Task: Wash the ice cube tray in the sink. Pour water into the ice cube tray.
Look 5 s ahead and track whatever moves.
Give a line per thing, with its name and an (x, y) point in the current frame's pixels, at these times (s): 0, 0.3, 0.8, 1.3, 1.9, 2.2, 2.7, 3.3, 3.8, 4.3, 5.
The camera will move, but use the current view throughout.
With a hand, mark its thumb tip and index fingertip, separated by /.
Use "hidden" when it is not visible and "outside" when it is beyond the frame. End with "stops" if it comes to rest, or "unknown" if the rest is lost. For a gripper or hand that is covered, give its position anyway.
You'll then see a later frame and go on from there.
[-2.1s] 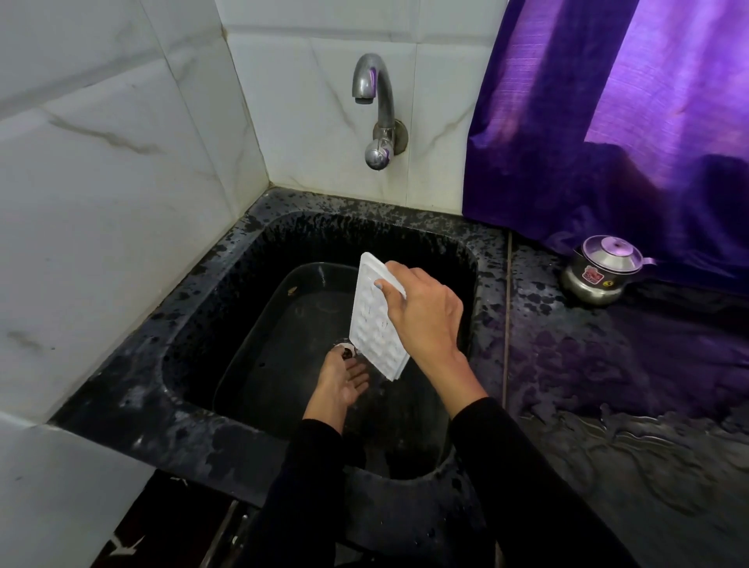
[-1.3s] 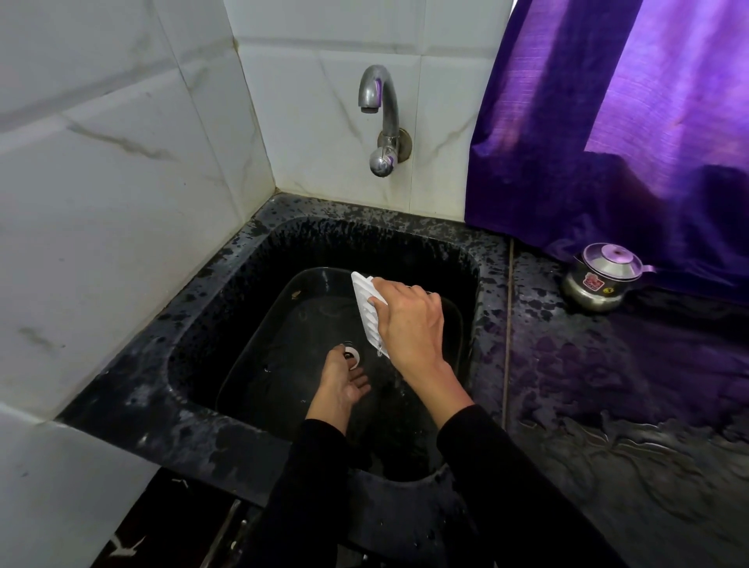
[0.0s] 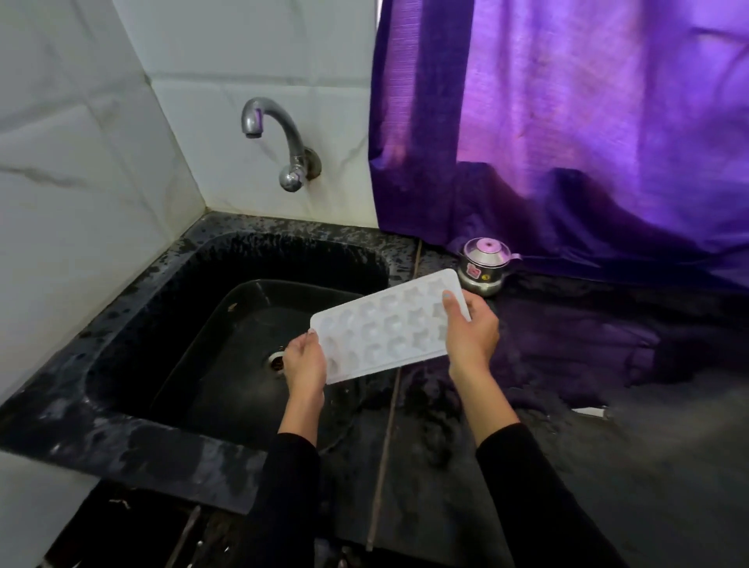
white ice cube tray: (387, 327) (455, 351) (471, 367) stops
small steel pot with pink lid: (485, 265) (485, 265) (485, 265) (485, 265) (483, 265) (486, 268) (536, 269) (606, 349) (600, 357) (600, 361) (599, 351)
left hand: (311, 333)/(315, 338) (373, 354)/(368, 337) (395, 361)/(391, 341) (412, 332)/(400, 315) (481, 280)/(473, 269) (486, 288)/(476, 274) (528, 306)/(512, 271) (605, 409)/(578, 355) (606, 415)/(585, 367) (609, 417)/(585, 370) (605, 410)/(569, 352)
right hand: (449, 292)/(449, 291) (534, 336)/(534, 336) (549, 364)/(548, 365) (548, 331)/(556, 326) (497, 253)/(505, 265) (494, 261)/(504, 282) (559, 256)/(560, 287) (630, 337)/(645, 367) (624, 339)/(641, 362) (623, 341)/(637, 364) (623, 334)/(630, 361)

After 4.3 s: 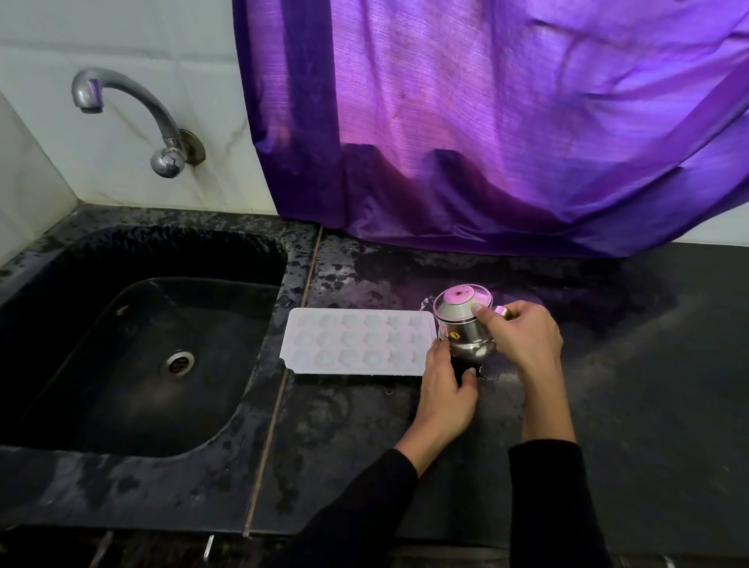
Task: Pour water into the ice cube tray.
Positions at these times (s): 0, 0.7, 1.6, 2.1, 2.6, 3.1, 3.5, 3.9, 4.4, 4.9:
small steel pot with pink lid: (466, 322) (460, 313) (444, 313) (443, 307) (418, 305) (418, 308) (418, 307) (409, 295) (395, 297) (394, 299)
left hand: (471, 371)/(454, 332) (464, 365)/(437, 317) (451, 365)/(436, 322) (445, 359)/(424, 310) (426, 355)/(404, 310) (423, 354)/(409, 313) (425, 354)/(407, 312) (415, 346)/(391, 302) (410, 348)/(390, 305) (411, 348)/(388, 307)
right hand: (479, 301)/(491, 321) (473, 294)/(483, 319) (457, 290)/(470, 307) (459, 286)/(470, 313) (432, 279)/(444, 301) (430, 281)/(442, 301) (430, 282)/(442, 302) (419, 275)/(432, 291) (401, 273)/(418, 291) (402, 273)/(419, 290)

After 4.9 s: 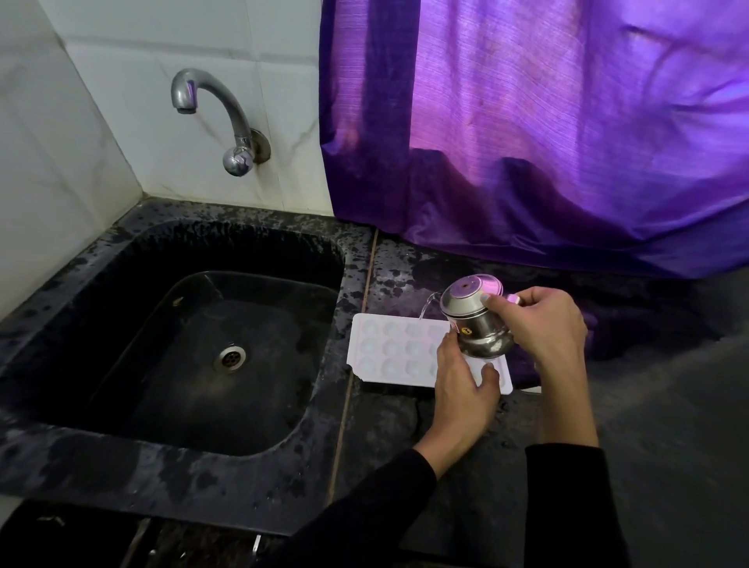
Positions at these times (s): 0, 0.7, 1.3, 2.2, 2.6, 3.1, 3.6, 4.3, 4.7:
small steel pot with pink lid: (476, 315) (471, 306) (456, 313) (453, 305) (430, 303) (422, 305) (425, 305) (534, 336) (567, 360)
left hand: (491, 367)/(464, 321) (481, 360)/(446, 314) (473, 363)/(441, 320) (467, 356)/(432, 313) (455, 353)/(416, 315) (447, 355)/(412, 315) (448, 356)/(412, 317) (538, 396)/(499, 344) (578, 423)/(549, 366)
right hand: (487, 289)/(503, 308) (483, 286)/(497, 306) (461, 285)/(481, 305) (469, 279)/(481, 305) (440, 278)/(454, 294) (428, 277)/(445, 294) (430, 283)/(447, 301) (550, 321)/(561, 336) (580, 338)/(595, 357)

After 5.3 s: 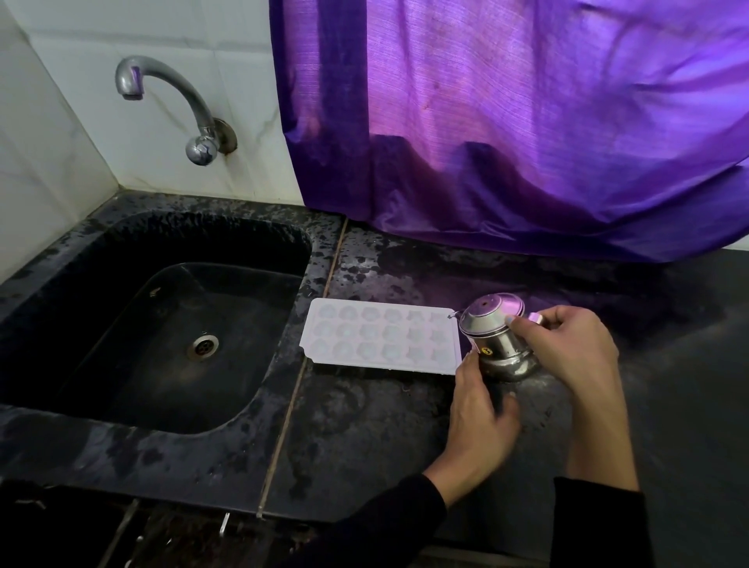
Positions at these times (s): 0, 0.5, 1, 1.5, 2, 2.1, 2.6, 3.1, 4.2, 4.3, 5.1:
small steel pot with pink lid: (499, 335) (502, 331) (476, 325) (474, 330) (471, 321) (465, 318) (447, 321) (441, 326) (433, 319) (427, 316) (410, 323)
left hand: (513, 397)/(487, 342) (504, 390)/(479, 338) (488, 384)/(460, 332) (484, 387)/(465, 337) (476, 382)/(443, 325) (473, 380)/(438, 322) (458, 382)/(441, 328) (452, 385)/(437, 334) (438, 383)/(419, 328) (432, 381)/(413, 325) (423, 381)/(408, 329)
right hand: (509, 312)/(525, 332) (510, 310)/(525, 332) (480, 299)/(500, 315) (479, 302)/(499, 319) (475, 308)/(496, 321) (468, 307)/(492, 319) (446, 305)/(469, 313) (441, 307)/(463, 316) (434, 308)/(456, 320) (427, 308)/(453, 318) (408, 305)/(430, 313)

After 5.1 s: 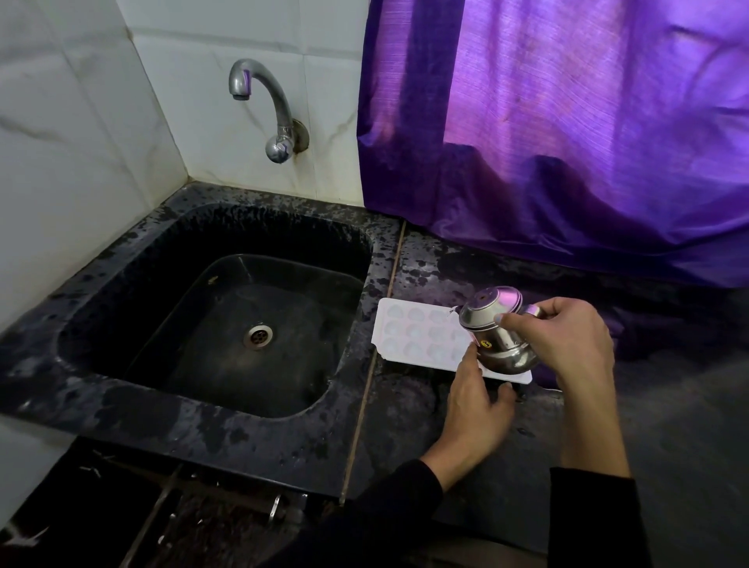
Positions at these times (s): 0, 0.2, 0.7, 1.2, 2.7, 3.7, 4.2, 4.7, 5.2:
small steel pot with pink lid: (499, 329) (501, 331) (506, 331) (497, 318) (487, 317) (454, 308) (454, 309) (524, 321) (594, 369)
left hand: (506, 386)/(490, 335) (508, 389)/(494, 339) (512, 390)/(490, 339) (498, 375)/(469, 327) (493, 375)/(462, 326) (472, 367)/(441, 324) (471, 367)/(439, 324) (527, 380)/(496, 330) (577, 411)/(563, 376)
right hand: (498, 311)/(520, 321) (499, 313)/(522, 323) (506, 315)/(529, 326) (495, 310)/(517, 317) (484, 311)/(507, 316) (454, 299)/(474, 297) (452, 300)/(474, 302) (527, 316)/(549, 323) (593, 356)/(622, 364)

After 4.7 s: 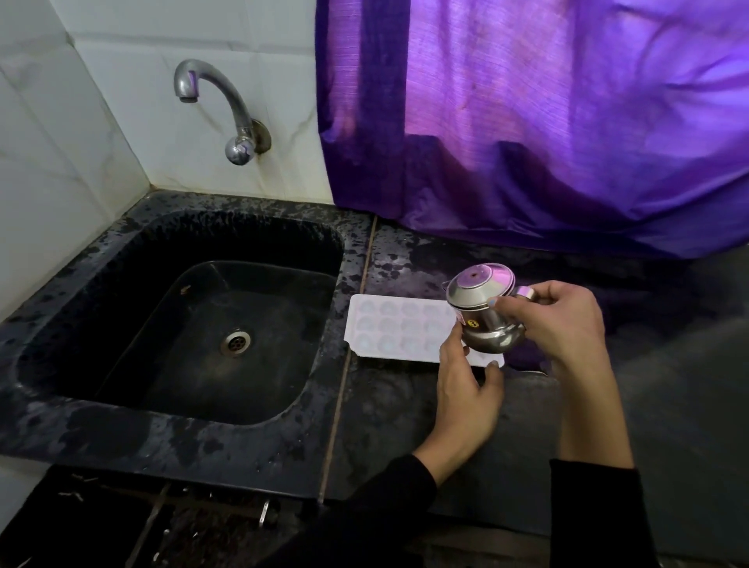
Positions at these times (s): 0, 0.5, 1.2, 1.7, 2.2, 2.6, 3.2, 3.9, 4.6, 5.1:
small steel pot with pink lid: (486, 307) (555, 348) (558, 352) (563, 345) (535, 338) (529, 341) (532, 341) (510, 332) (502, 334) (503, 333)
left hand: (493, 364)/(462, 317) (544, 390)/(530, 357) (549, 389)/(534, 362) (545, 384)/(533, 354) (524, 377)/(517, 348) (520, 376)/(518, 351) (521, 379)/(518, 351) (503, 372)/(492, 345) stops
right hand: (487, 301)/(510, 306) (553, 336)/(582, 341) (555, 340)/(583, 348) (563, 341)/(585, 345) (532, 327)/(562, 334) (528, 327)/(557, 336) (531, 329)/(560, 338) (509, 322)/(535, 327) (500, 323)/(522, 322) (500, 322)/(526, 326)

